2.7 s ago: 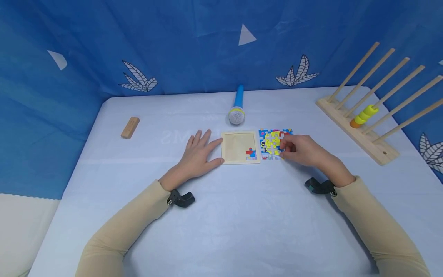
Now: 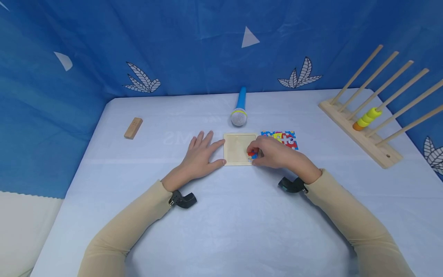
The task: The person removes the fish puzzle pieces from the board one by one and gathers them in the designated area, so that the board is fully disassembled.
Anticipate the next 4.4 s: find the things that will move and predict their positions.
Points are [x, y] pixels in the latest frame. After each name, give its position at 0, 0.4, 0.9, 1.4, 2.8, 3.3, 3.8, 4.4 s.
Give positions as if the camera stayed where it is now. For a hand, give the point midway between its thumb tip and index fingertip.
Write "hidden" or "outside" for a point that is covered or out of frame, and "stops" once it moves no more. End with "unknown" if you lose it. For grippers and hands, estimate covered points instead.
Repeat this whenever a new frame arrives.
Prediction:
red and blue corner puzzle piece: [253, 155] [253, 154] [253, 154] [253, 154] [296, 153] stops
right hand: [250, 160] [250, 160] [250, 160] [251, 160] [295, 154] [294, 155] [295, 154] [297, 156]

